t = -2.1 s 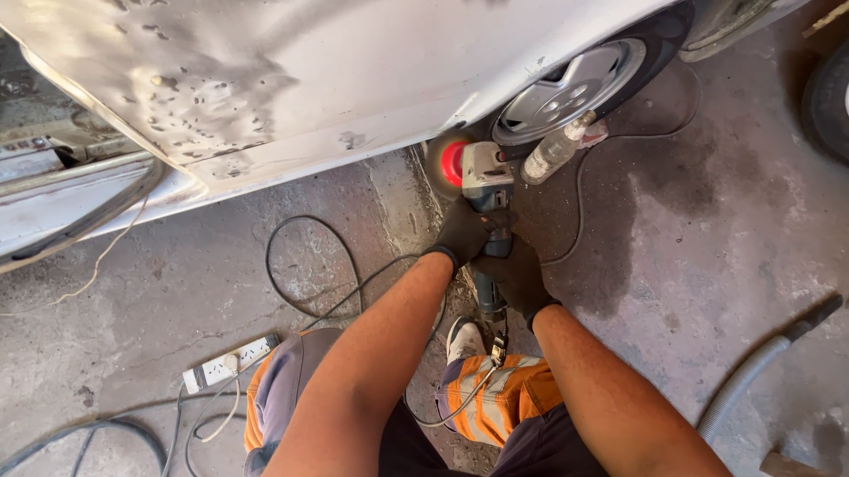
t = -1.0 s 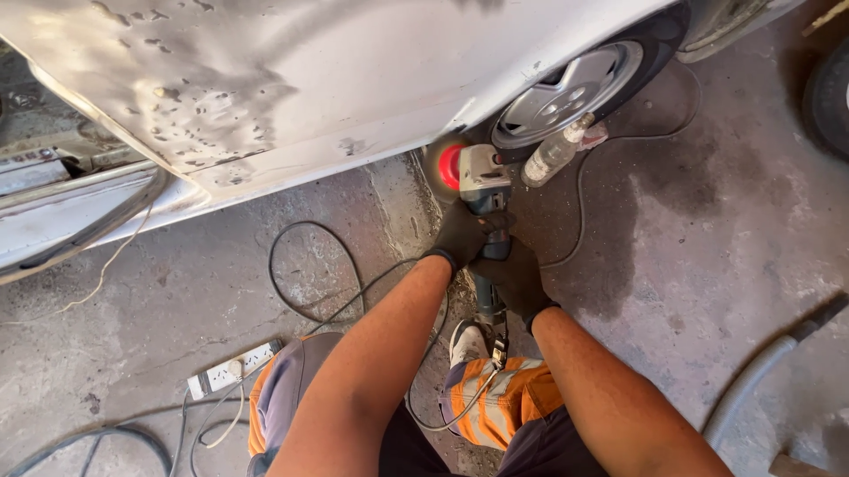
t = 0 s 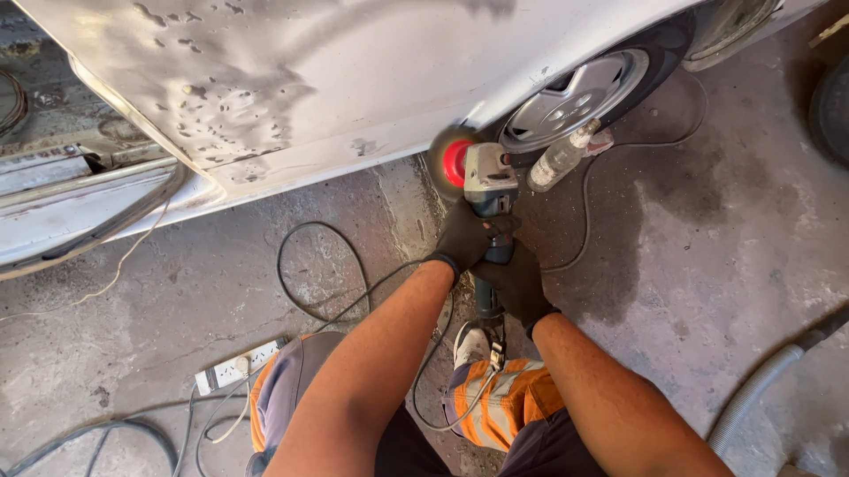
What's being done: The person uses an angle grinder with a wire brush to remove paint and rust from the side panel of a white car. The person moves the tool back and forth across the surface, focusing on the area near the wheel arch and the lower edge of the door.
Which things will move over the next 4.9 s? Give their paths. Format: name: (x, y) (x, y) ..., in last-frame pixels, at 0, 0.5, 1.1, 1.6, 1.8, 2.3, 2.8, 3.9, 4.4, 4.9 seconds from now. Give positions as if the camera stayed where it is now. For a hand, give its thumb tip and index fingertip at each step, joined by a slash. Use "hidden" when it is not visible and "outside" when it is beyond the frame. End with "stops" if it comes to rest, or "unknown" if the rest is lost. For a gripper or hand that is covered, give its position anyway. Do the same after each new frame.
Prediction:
right hand: (469, 259)/(488, 248) (471, 259)/(490, 248) (469, 260)/(484, 251) (473, 263)/(488, 249) (474, 264)/(489, 251) (472, 262)/(485, 252) (469, 255)/(482, 245) (471, 256)/(465, 249) stops

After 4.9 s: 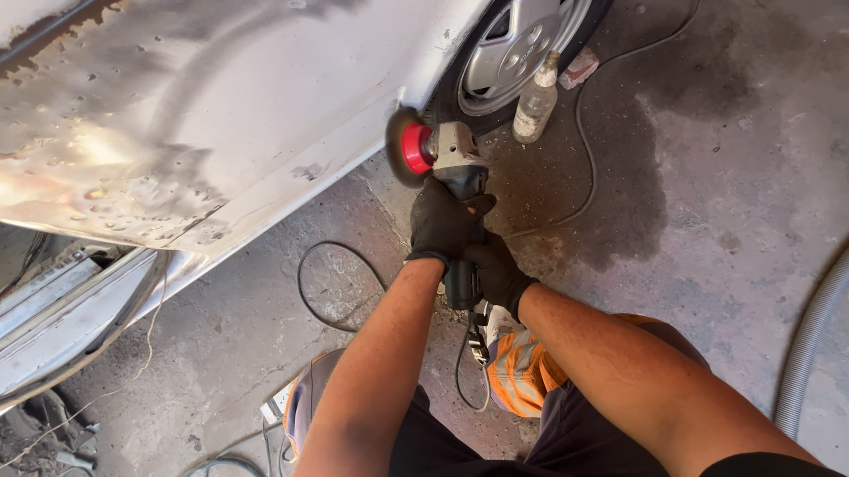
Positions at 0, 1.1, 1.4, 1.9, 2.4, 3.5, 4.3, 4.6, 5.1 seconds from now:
angle grinder with red wire brush: (460, 182) (456, 181) (466, 170) (458, 180) (468, 165) (462, 162) (467, 169) (484, 148) (466, 170)
left hand: (485, 196)/(448, 194) (486, 197)/(448, 188) (494, 182)/(462, 176) (485, 182)/(448, 170) (508, 177)/(460, 158) (511, 172)/(459, 157) (504, 180)/(453, 170) (522, 164)/(472, 153) (500, 188)/(448, 179)
right hand: (450, 247)/(446, 236) (445, 252)/(443, 241) (451, 247)/(443, 231) (438, 242)/(446, 209) (431, 226)/(439, 200) (433, 221)/(442, 194) (435, 223)/(444, 199) (438, 214)/(448, 190) (435, 222)/(445, 198)

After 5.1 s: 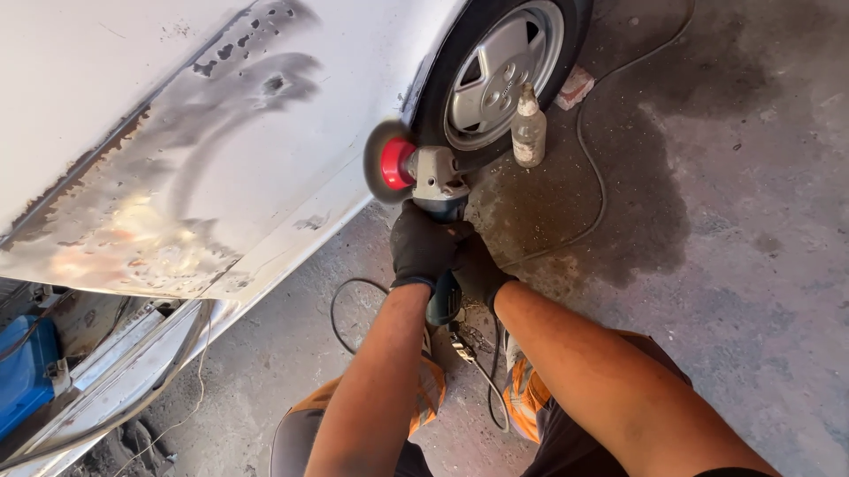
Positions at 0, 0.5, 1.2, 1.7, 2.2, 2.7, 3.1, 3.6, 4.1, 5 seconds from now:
angle grinder with red wire brush: (440, 207) (460, 170) (437, 187) (432, 175) (443, 154) (439, 154) (424, 196) (444, 149) (458, 140) (446, 147)
left hand: (468, 220)/(428, 216) (495, 179)/(453, 164) (466, 193)/(427, 188) (463, 182)/(425, 185) (476, 163)/(427, 166) (469, 163)/(421, 164) (449, 202)/(409, 207) (472, 163)/(425, 160) (475, 167)/(430, 167) (459, 170)/(431, 162)
right hand: (418, 255)/(428, 232) (435, 236)/(443, 214) (418, 246)/(427, 224) (418, 245)/(426, 224) (419, 237)/(424, 218) (411, 239)/(417, 221) (404, 261)/(409, 243) (421, 232)/(424, 215) (422, 227)/(425, 212) (417, 229)/(418, 216)

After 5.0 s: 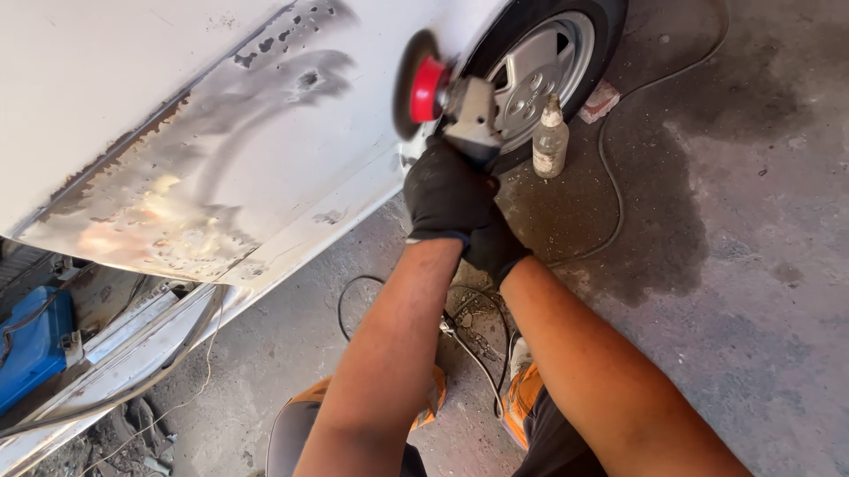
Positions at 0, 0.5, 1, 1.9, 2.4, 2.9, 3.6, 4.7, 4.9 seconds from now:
angle grinder with red wire brush: (471, 148) (468, 145) (455, 182) (448, 201) (477, 161) (473, 174) (485, 163) (491, 150) (489, 151)
left hand: (482, 171)/(455, 162) (494, 167)/(447, 158) (466, 204)/(442, 193) (466, 220)/(433, 210) (499, 166)/(473, 141) (503, 170)/(480, 147) (503, 160)/(480, 137) (513, 155)/(489, 132) (517, 160)/(493, 135)
right hand: (435, 228)/(437, 215) (433, 221)/(434, 209) (422, 237)/(422, 226) (419, 250)/(416, 242) (463, 222)/(459, 215) (459, 225)/(492, 183) (464, 223)/(506, 168) (465, 206)/(504, 164) (474, 209)/(516, 152)

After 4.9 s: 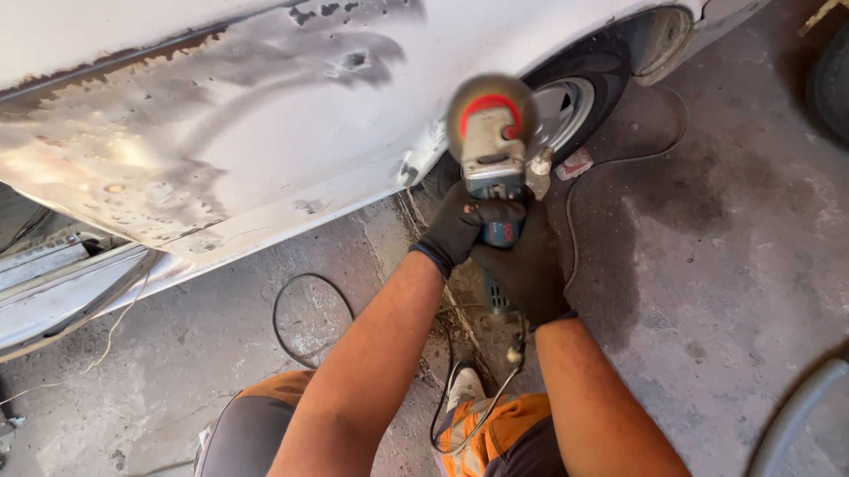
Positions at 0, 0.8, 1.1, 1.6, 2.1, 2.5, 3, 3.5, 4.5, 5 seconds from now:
angle grinder with red wire brush: (495, 186) (488, 194) (486, 200) (448, 219) (441, 208) (453, 199) (396, 240) (395, 238) (369, 246) (392, 236)
left hand: (516, 201)/(495, 171) (509, 210)/(491, 178) (510, 215)/(491, 184) (477, 231)/(445, 208) (474, 222)/(436, 194) (484, 219)/(444, 183) (425, 248)/(387, 220) (431, 250)/(388, 216) (407, 262)/(363, 208) (429, 252)/(388, 206)
right hand: (475, 239)/(522, 194) (463, 248)/(495, 209) (456, 246)/(490, 213) (415, 268)/(439, 239) (407, 263)/(425, 237) (404, 258)/(420, 237) (375, 274)/(388, 256) (369, 274)/(380, 262) (364, 271)/(380, 255) (372, 269)/(393, 257)

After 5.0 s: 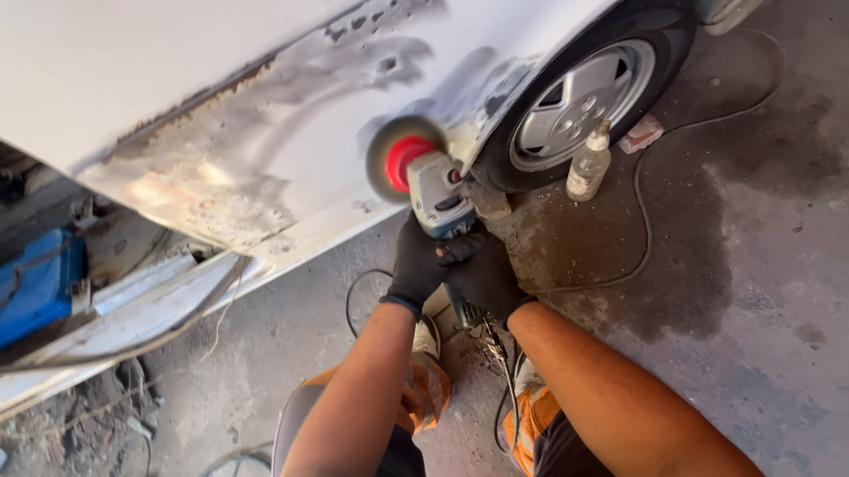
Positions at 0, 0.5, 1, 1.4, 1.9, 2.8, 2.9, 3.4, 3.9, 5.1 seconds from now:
angle grinder with red wire brush: (450, 224) (491, 196) (509, 168) (514, 176) (529, 175) (517, 189) (519, 193) (496, 222) (497, 221) (516, 201)
left hand: (487, 236)/(444, 196) (522, 210)/(478, 189) (550, 173)/(498, 157) (559, 188)/(510, 159) (572, 185)/(528, 158) (551, 201)/(517, 174) (555, 204)/(519, 173) (529, 232)/(497, 208) (534, 232)/(501, 207) (554, 215)/(517, 186)
right hand: (433, 257)/(452, 245) (451, 248)/(455, 242) (475, 222)/(480, 218) (485, 225)/(491, 222) (488, 228)/(495, 227) (486, 236)/(496, 237) (489, 238)/(498, 239) (483, 251)/(492, 252) (487, 246)/(496, 245) (497, 223)/(510, 222)

